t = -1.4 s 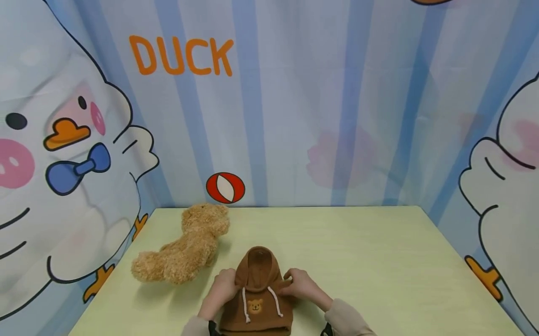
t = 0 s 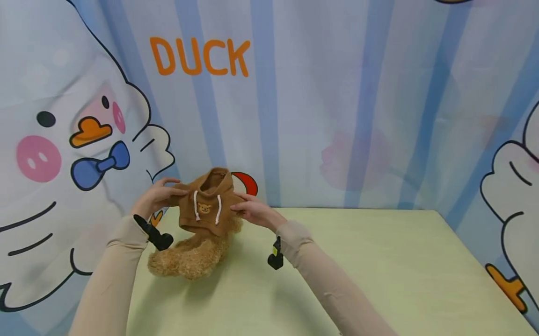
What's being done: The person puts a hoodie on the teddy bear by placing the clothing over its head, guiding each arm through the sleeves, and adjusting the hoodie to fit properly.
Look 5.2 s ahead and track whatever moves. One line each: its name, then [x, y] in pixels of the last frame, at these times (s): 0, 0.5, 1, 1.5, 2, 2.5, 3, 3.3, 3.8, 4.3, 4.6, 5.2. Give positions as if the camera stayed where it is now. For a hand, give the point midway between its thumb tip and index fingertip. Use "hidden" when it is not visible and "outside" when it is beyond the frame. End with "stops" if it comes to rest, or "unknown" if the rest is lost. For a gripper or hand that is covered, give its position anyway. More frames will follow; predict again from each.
tan plush teddy bear: [202, 248] [203, 252] [215, 255] [268, 268] [319, 287] [316, 278] [316, 278] [316, 278] [315, 273] [312, 262] [312, 259] [314, 264]
small brown hoodie: [208, 204] [207, 219] [220, 223] [267, 233] [315, 249] [312, 248] [305, 226] [305, 232] [305, 228] [301, 204] [301, 193] [304, 195]
left hand: [191, 187] [186, 216] [203, 223] [247, 233] [280, 244] [289, 237] [281, 212] [283, 226] [287, 218] [285, 198] [282, 187] [281, 193]
right hand: [236, 198] [234, 213] [251, 216] [296, 219] [343, 235] [331, 242] [322, 213] [321, 224] [321, 219] [317, 192] [319, 177] [321, 191]

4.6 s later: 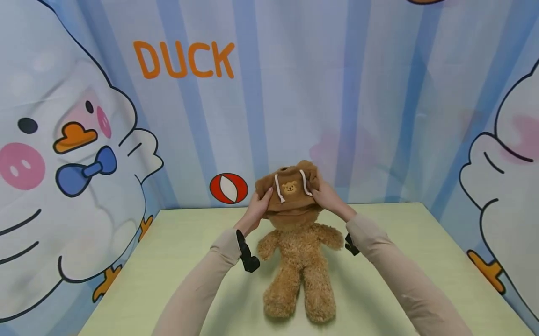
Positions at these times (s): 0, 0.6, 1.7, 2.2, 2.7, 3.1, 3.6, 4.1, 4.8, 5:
tan plush teddy bear: [299, 250] [300, 255] [303, 257] [306, 263] [307, 264] [311, 266] [306, 270] [310, 268] stops
small brown hoodie: [290, 190] [293, 192] [293, 191] [291, 188] [293, 190] [298, 196] [294, 200] [300, 206] hidden hidden
left hand: [272, 185] [271, 191] [281, 186] [278, 189] [277, 197] [282, 202] [275, 209] [279, 216] [282, 223] [283, 217]
right hand: [307, 174] [309, 188] [302, 186] [304, 191] [307, 193] [312, 198] [309, 205] [311, 219] [330, 220] [323, 213]

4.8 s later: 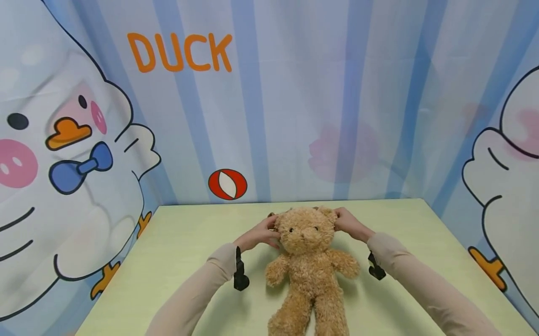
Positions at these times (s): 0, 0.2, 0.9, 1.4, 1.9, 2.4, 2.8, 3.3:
small brown hoodie: hidden hidden [297, 207] [302, 213] [303, 214] [306, 217] [301, 214] [297, 213]
left hand: [281, 221] [283, 214] [286, 222] [291, 229] [293, 236] [296, 233] [292, 228] [296, 232]
right hand: [331, 218] [323, 210] [321, 215] [318, 229] [316, 232] [323, 233] [314, 230] [310, 228]

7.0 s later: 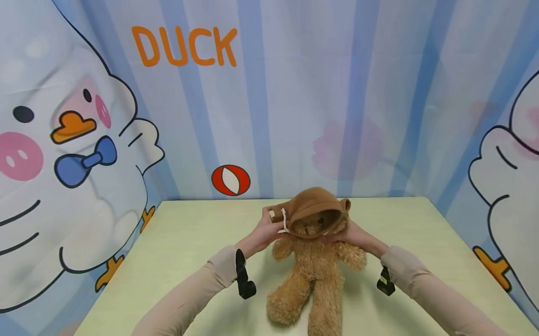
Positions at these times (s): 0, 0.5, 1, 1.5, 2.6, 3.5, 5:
tan plush teddy bear: [317, 259] [313, 249] [303, 234] [313, 234] [314, 235] [310, 235] [309, 244]
small brown hoodie: [312, 203] [311, 188] [297, 180] [310, 182] [316, 182] [312, 184] [307, 190]
left hand: [283, 209] [310, 199] [282, 188] [287, 187] [301, 198] stops
right hand: [320, 220] [324, 200] [317, 198] [323, 189] [325, 197] [316, 197] [317, 210]

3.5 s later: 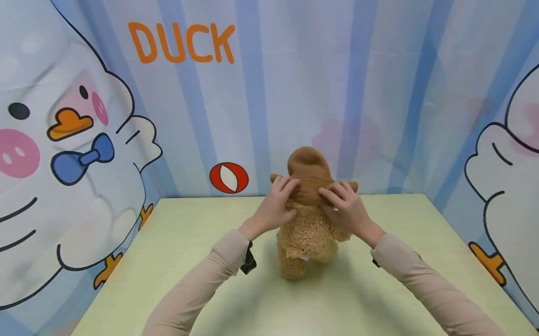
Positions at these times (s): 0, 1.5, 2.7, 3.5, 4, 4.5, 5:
tan plush teddy bear: [307, 231] [306, 241] [311, 238] [308, 246] [309, 247] [307, 245] [312, 251]
small brown hoodie: [310, 181] [304, 187] [313, 188] [314, 194] [314, 194] [312, 194] [310, 198]
right hand: [314, 194] [315, 207] [324, 205] [324, 214] [323, 203] [319, 196] [318, 198]

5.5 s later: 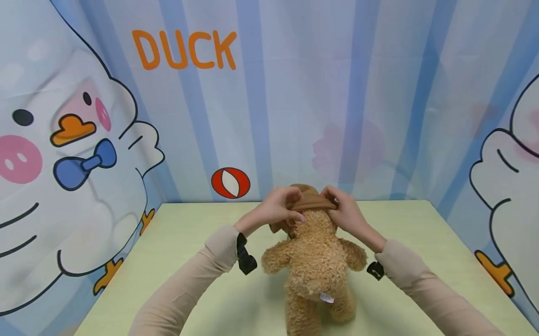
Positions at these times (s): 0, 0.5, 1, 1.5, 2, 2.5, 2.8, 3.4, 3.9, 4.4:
tan plush teddy bear: [316, 256] [310, 252] [309, 243] [310, 243] [310, 243] [310, 245] [308, 248] [306, 255] [308, 251] [313, 247]
small brown hoodie: [310, 199] [305, 193] [307, 187] [308, 191] [309, 191] [312, 194] [311, 197] [308, 202] [310, 197] [314, 196]
left hand: [302, 209] [295, 206] [298, 206] [299, 196] [299, 197] [301, 198] [299, 202] [297, 208] [299, 205] [296, 204]
right hand: [317, 200] [314, 211] [315, 203] [312, 194] [314, 192] [321, 197] [316, 200] [313, 213] [308, 212] [318, 200]

